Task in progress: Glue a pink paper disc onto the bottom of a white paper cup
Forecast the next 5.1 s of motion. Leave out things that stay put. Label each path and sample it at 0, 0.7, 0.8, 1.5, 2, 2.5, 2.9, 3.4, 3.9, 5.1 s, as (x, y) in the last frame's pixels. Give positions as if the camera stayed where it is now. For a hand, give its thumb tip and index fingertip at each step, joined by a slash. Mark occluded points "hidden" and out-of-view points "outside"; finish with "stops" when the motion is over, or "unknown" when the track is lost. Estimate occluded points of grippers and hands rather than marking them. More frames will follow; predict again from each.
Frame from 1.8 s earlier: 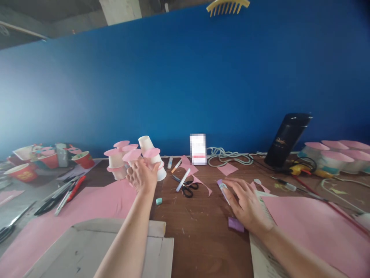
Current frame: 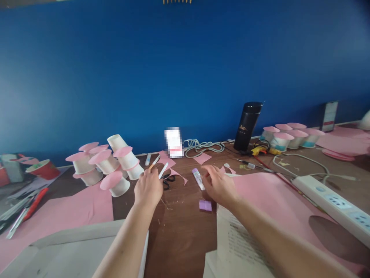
purple glue stick cap: (205, 205) (204, 206) (197, 187) (186, 177) (185, 177) (185, 178) (185, 178) (186, 179) (187, 181) (194, 157)
purple and white glue stick: (198, 178) (198, 178) (198, 178) (196, 174) (204, 163) (198, 167) (197, 169) (198, 170) (197, 172) (203, 154)
left hand: (159, 179)/(157, 173) (172, 173)/(175, 170) (180, 174)/(182, 174) (190, 180)/(188, 175) (189, 181)/(185, 174) (188, 182)/(185, 174) (188, 183)/(185, 174) (187, 184)/(187, 177) (187, 185)/(187, 178) (181, 181)/(185, 181)
right hand: (205, 176)/(202, 170) (203, 211)/(204, 204) (195, 194)/(196, 188) (194, 177)/(200, 172) (204, 160)/(202, 161) (198, 168)/(196, 161) (197, 169)/(196, 163) (196, 171)/(198, 172) (194, 173)/(196, 174) (211, 164)/(217, 163)

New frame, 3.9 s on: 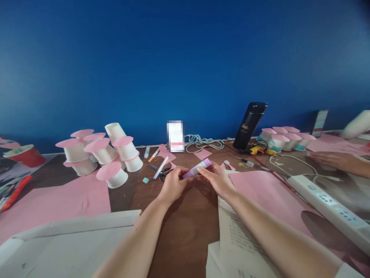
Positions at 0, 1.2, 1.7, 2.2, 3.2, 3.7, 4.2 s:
purple glue stick cap: (188, 175) (197, 152) (197, 152) (197, 152) (197, 152) (197, 152) hidden
purple and white glue stick: (201, 166) (206, 149) (206, 149) (206, 149) (206, 149) (206, 149) hidden
pink paper sheet with round cutouts: (275, 203) (275, 203) (275, 203) (263, 187) (192, 218) (193, 217) (174, 182)
left hand: (190, 178)/(189, 172) (184, 174)/(187, 174) (185, 175)/(188, 176) (174, 172)/(177, 172) (183, 175)/(178, 183) (191, 191)/(182, 196) unknown
right hand: (199, 167)/(200, 168) (213, 160)/(218, 159) (223, 157)/(226, 158) (256, 201)/(248, 202) (191, 256)/(183, 259) (202, 244)/(194, 250) (229, 189)/(223, 185)

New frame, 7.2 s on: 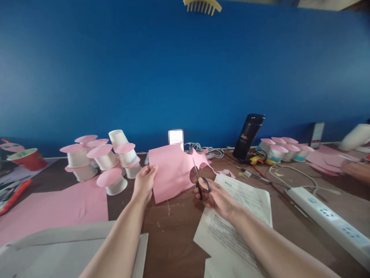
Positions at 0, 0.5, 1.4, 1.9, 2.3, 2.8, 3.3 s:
pink paper sheet with round cutouts: (172, 171) (175, 175) (172, 184) (172, 190) stops
black-handled scissors: (199, 180) (203, 180) (217, 172) (223, 161) (218, 170) (226, 221) (216, 226)
left hand: (158, 165)/(158, 168) (161, 168)/(161, 168) (161, 175)/(160, 179) (158, 181)/(157, 180) (158, 181)/(156, 178) (160, 181)/(158, 180) (160, 181)/(159, 181)
right hand: (200, 179)/(195, 182) (200, 179)/(199, 183) (210, 173)/(212, 169) (218, 171)/(222, 161) (214, 172)/(215, 165) (229, 227)/(216, 219) (206, 189)/(200, 188)

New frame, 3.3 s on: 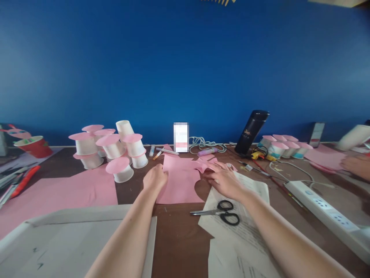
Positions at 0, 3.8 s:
left hand: (166, 172)/(164, 171) (183, 170)/(183, 174)

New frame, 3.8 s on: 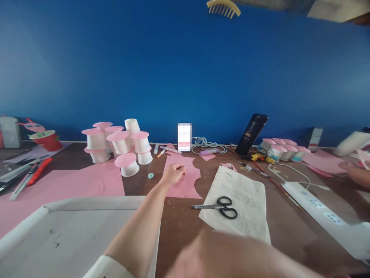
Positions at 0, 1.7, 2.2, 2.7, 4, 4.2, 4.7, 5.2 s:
plain white paper cup: (132, 126) (132, 126) (133, 126) (133, 119) (182, 166) (183, 165) (186, 159) (182, 161)
left hand: (186, 167)/(186, 171) (137, 113)/(137, 115) (141, 119)/(131, 119) (139, 110)/(128, 110) (177, 164)/(171, 153) (179, 165)/(171, 152) (185, 170)/(178, 155) (186, 172)/(177, 157)

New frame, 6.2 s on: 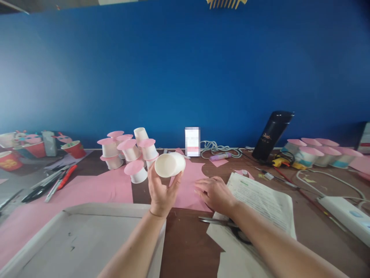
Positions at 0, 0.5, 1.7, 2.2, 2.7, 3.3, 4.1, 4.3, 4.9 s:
plain white paper cup: (170, 164) (170, 162) (180, 183) stops
left hand: (180, 173)/(161, 159) (178, 171)/(164, 158) (180, 195)/(179, 177) (181, 196)/(179, 178) (180, 196)/(179, 180) (182, 182)/(179, 167) (183, 185)/(182, 172) stops

